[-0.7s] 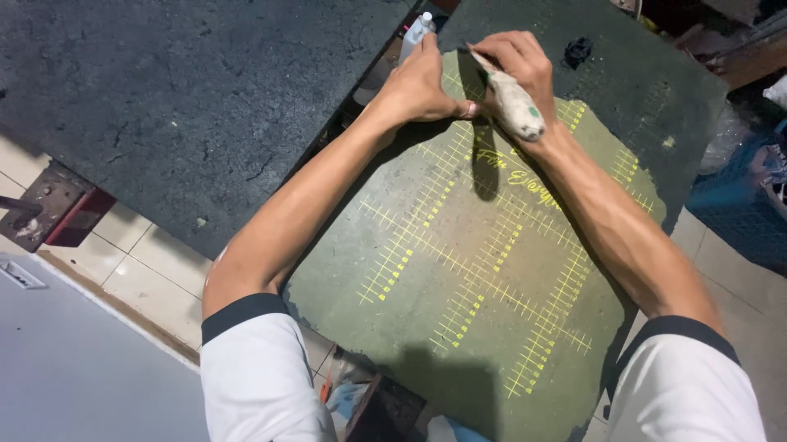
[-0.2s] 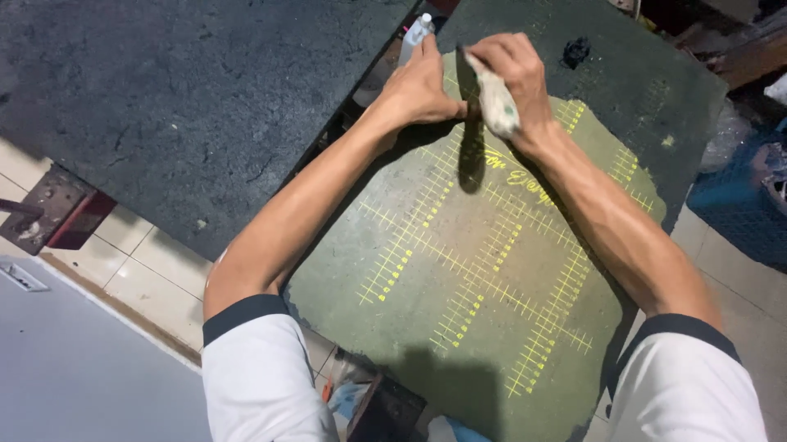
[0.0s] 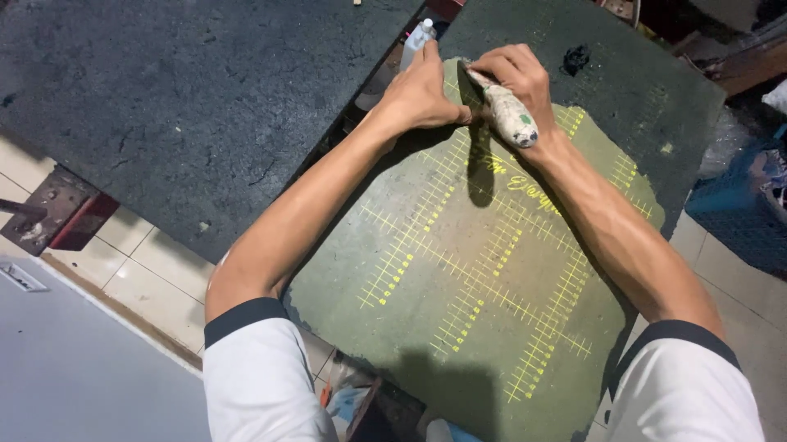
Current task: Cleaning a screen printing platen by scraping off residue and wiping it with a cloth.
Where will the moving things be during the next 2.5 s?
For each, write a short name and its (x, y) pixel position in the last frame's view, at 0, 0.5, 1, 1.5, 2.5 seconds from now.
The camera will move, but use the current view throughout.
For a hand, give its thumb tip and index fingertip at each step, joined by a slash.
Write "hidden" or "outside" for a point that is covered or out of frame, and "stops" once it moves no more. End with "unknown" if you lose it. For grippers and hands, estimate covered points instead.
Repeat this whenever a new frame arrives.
scraper knife with cloth-wrapped handle: (504, 107) (505, 104) (513, 98) (496, 110) (519, 123)
left hand: (474, 117)/(432, 43) (476, 116)/(435, 54) (480, 119)/(428, 37) (482, 119)/(430, 37) (474, 99)/(431, 34)
right hand: (469, 106)/(472, 69) (473, 95)/(478, 62) (476, 67)/(477, 59) (454, 119)/(462, 62) (465, 77)/(476, 47)

